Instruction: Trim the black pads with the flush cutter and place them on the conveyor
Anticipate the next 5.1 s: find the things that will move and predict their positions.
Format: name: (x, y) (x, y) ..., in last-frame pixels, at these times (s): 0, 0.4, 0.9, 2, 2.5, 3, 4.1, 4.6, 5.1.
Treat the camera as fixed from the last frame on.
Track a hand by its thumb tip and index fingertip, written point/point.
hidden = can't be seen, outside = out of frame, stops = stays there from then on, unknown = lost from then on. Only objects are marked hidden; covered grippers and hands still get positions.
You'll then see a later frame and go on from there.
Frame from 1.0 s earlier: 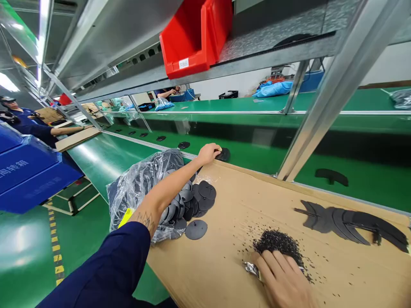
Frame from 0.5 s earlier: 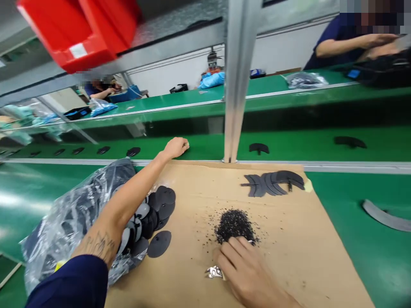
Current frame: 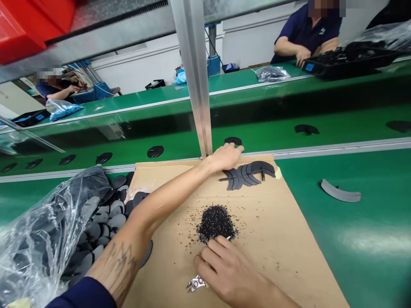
flush cutter with yellow handles: (198, 283) (204, 278) (207, 263) (212, 245) (211, 243) (208, 265) (209, 277) (210, 281) (205, 250)
black pad assembly: (233, 141) (251, 146) (181, 261) (187, 265) (185, 256) (180, 256) (177, 267) (177, 266) (175, 259)
left hand: (235, 155)/(237, 154) (237, 148)/(241, 150) (168, 246)/(170, 243) (176, 251)/(181, 251) (173, 240)/(183, 234) (187, 261)/(190, 245) (184, 265)/(188, 250) (187, 273)/(190, 251) (187, 264)/(189, 248)
right hand: (202, 258)/(201, 265) (208, 253)/(202, 253) (201, 252)/(193, 257) (190, 257)/(203, 257) (189, 249)/(201, 254) (197, 255)/(191, 254) (201, 259)/(188, 261) (200, 260)/(189, 264) (203, 242)/(200, 241)

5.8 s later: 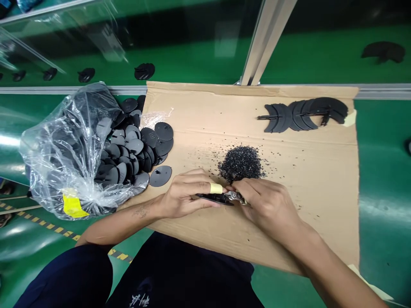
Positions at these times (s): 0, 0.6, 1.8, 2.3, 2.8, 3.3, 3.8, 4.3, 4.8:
flush cutter with yellow handles: (235, 197) (237, 183) (246, 178) (236, 186) (234, 189) (239, 192) (237, 183) (239, 196) (223, 209)
black pad assembly: (214, 198) (216, 190) (213, 185) (215, 192) (217, 195) (218, 194) (221, 188) (217, 197) (212, 111)
left hand: (222, 205)/(227, 192) (220, 190)/(225, 180) (207, 175)/(220, 168) (211, 183)/(224, 176) (211, 188)/(225, 179) (210, 192)/(226, 181) (212, 189)/(223, 180) (214, 196)/(227, 180) (195, 112)/(199, 114)
right hand: (240, 186)/(238, 196) (252, 181)/(245, 186) (246, 176)/(240, 160) (238, 183)/(236, 171) (243, 184)/(237, 177) (240, 186)/(232, 177) (245, 180)/(238, 171) (240, 190)/(235, 188) (230, 212)/(224, 205)

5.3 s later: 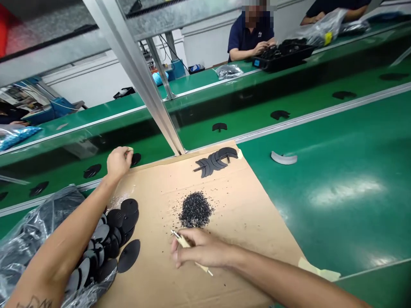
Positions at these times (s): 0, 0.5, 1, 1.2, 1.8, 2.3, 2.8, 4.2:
flush cutter with yellow handles: (186, 246) (182, 234) (192, 216) (191, 205) (184, 214) (187, 214) (189, 214) (186, 233)
black pad assembly: (134, 159) (108, 167) stops
black pad assembly: (204, 168) (206, 164) (185, 215) (190, 218) (184, 236) (186, 236) (187, 229) (181, 239)
left hand: (135, 154)/(136, 155) (196, 161)/(197, 164) (135, 200)/(138, 198) (124, 198)/(130, 195) (159, 228)/(166, 226) (160, 228)/(168, 225) (156, 226)/(164, 209) (166, 237)/(167, 223)
right hand: (172, 263)/(173, 254) (194, 221)/(178, 223) (178, 215)/(182, 216) (173, 213)/(186, 214) (168, 227)/(180, 227) (170, 227)/(182, 227) (170, 223)/(183, 223) (178, 231)/(170, 232)

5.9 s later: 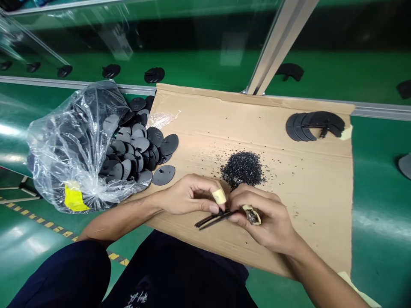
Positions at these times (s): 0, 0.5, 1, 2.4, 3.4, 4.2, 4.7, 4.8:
flush cutter with yellow handles: (252, 215) (263, 204) (252, 180) (242, 189) (259, 208) (240, 192) stops
black pad assembly: (213, 219) (219, 191) (207, 176) (206, 181) (220, 182) (220, 195) stops
left hand: (223, 212)/(222, 211) (223, 196)/(227, 182) (218, 182)/(220, 171) (218, 188)/(225, 174) (211, 178)/(222, 173) (214, 187)/(225, 183) (215, 188)/(228, 184) (216, 188)/(228, 184)
right hand: (225, 214)/(230, 213) (236, 197)/(244, 190) (247, 183)/(245, 160) (235, 191)/(231, 175) (241, 201)/(239, 185) (238, 189)/(236, 175) (241, 188)/(239, 176) (242, 188)/(238, 176)

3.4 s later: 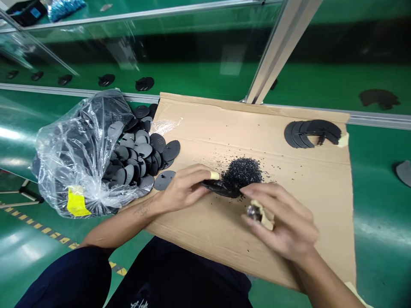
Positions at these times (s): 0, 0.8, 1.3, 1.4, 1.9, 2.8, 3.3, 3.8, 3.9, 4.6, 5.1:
flush cutter with yellow handles: (259, 214) (240, 197) (240, 198) (239, 198) (245, 196) (227, 213) (230, 200) (237, 200) (243, 200) (244, 209) (253, 193)
black pad assembly: (220, 187) (221, 201) (222, 202) (222, 202) (221, 201) (218, 210) (210, 76) (191, 83) stops
curved black pad: (274, 85) (274, 85) (274, 85) (274, 85) (274, 85) (274, 85) (274, 85) (265, 72) (258, 82) (219, 202) (231, 204)
black oval disc: hidden hidden hidden hidden hidden hidden hidden hidden hidden (165, 181) (211, 188)
left hand: (211, 184)/(222, 179) (214, 192)/(225, 189) (216, 194)/(228, 190) (216, 193)/(229, 190) (217, 199)/(229, 188) (213, 193)/(221, 193) (198, 82)/(201, 85) (253, 83)/(249, 82) (249, 83)/(245, 82) (191, 169)/(194, 169) (200, 187)/(207, 185)
right hand: (241, 206)/(238, 191) (238, 195)/(236, 181) (241, 194)/(239, 182) (242, 194)/(238, 182) (243, 195)/(236, 184) (238, 208)/(226, 204) (236, 196)/(233, 189) (244, 192)/(238, 182) (256, 191)/(242, 182) (235, 201)/(228, 196) (235, 191)/(235, 190)

